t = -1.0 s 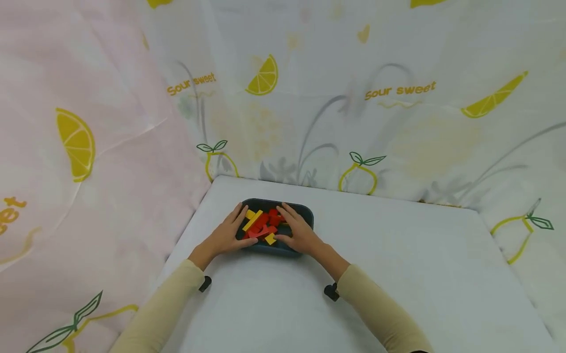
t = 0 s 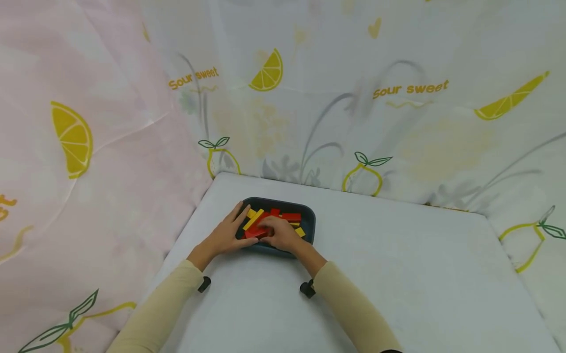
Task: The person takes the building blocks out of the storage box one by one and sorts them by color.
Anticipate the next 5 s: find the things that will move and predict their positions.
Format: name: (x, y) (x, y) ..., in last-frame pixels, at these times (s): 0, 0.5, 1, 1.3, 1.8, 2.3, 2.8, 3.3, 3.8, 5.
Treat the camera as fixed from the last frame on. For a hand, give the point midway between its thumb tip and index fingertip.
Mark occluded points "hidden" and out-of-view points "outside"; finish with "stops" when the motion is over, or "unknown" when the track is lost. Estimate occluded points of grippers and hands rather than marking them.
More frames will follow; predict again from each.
dark teal storage tray: (276, 227) (276, 227) (276, 227) (276, 227) (276, 227) (276, 227) (279, 229) (277, 228) hidden (253, 228)
red rectangular block: (256, 231) (260, 226) (265, 223) (266, 225) (267, 222) (268, 224) (277, 223) (283, 216) (296, 210) (310, 217)
right hand: (253, 234) (256, 233) (256, 224) (257, 225) (258, 223) (262, 226) (271, 226) (277, 218) (291, 214) (305, 218)

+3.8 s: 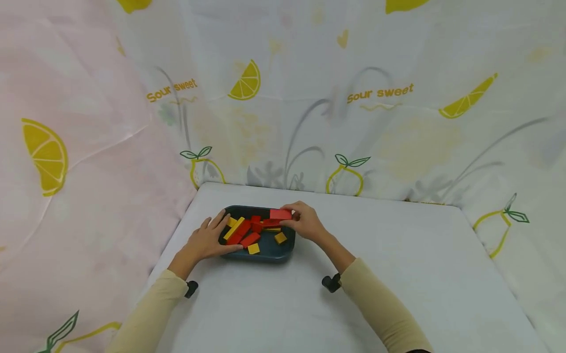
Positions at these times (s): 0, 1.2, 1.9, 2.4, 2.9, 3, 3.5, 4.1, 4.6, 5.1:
red rectangular block: (280, 214) (295, 220) stops
right hand: (276, 218) (291, 221) stops

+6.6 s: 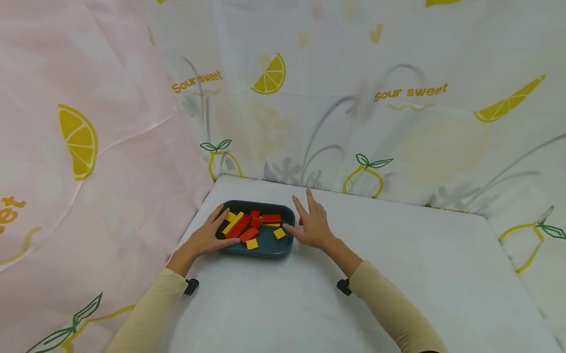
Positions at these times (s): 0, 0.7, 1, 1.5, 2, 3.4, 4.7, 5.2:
red rectangular block: (271, 218) (271, 218) (271, 218) (271, 218) (271, 218) (263, 221) (257, 219) (255, 220)
right hand: (284, 211) (261, 217) (254, 219) (252, 223) (252, 221) (255, 223) (246, 221) (246, 220)

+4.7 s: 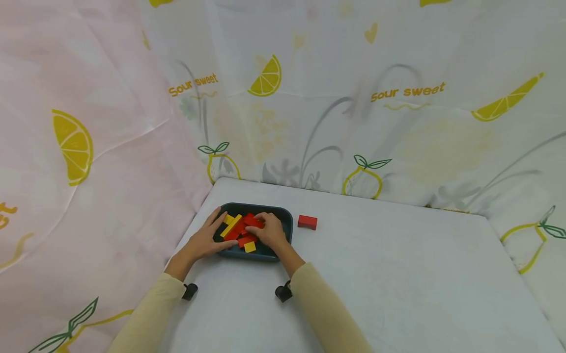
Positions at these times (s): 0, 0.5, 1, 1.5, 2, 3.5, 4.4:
red rectangular block: (255, 222) (253, 222) (250, 222) (251, 223) (265, 224) (330, 227) (329, 228)
right hand: (244, 223) (244, 222) (240, 224) (242, 226) (256, 227) (323, 230) (322, 230)

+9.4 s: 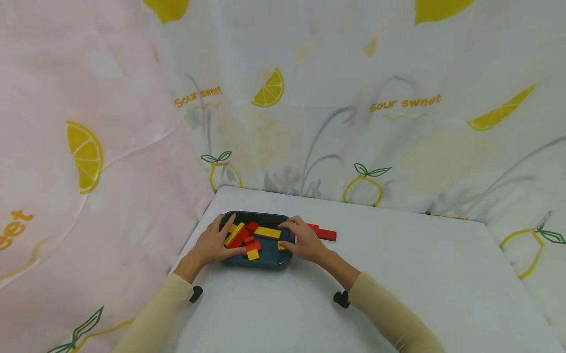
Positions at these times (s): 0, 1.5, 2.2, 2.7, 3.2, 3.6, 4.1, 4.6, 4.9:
right hand: (274, 236) (248, 249) (248, 248) (244, 246) (244, 243) (243, 240) (241, 245) (243, 239) (247, 236)

